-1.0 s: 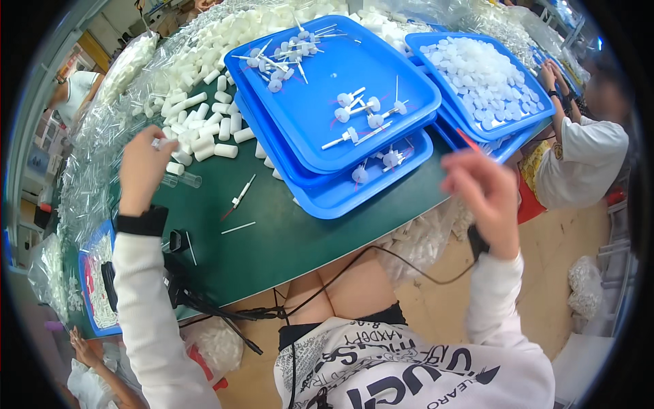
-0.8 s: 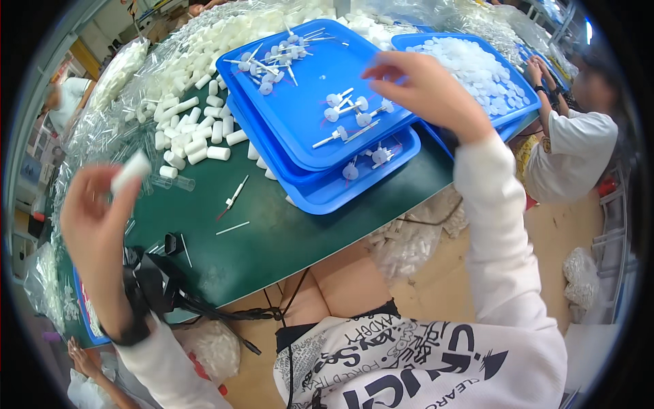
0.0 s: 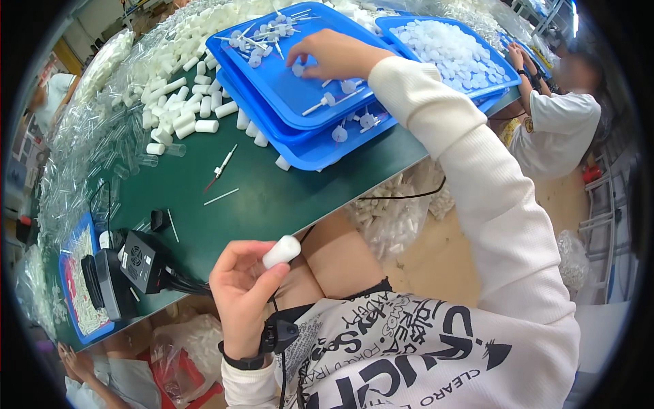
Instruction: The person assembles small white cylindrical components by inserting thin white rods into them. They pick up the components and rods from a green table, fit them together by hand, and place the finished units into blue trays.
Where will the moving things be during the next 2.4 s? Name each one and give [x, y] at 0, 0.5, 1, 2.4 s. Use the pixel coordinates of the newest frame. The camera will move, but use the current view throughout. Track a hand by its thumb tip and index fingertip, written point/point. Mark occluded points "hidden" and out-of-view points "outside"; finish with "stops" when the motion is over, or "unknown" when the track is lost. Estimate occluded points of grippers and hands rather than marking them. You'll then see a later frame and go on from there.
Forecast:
white cylinder: [281, 252] [311, 267] [326, 276] [351, 255]
translucent round cap with thin white rods: [301, 69] [354, 212] [371, 246] [381, 248]
left hand: [279, 266]/[267, 247] [314, 286]/[294, 267] [327, 285]/[311, 277] [320, 282]/[315, 250]
right hand: [304, 70]/[288, 60] [347, 227]/[362, 197] [363, 258]/[376, 235] [367, 267]/[360, 237]

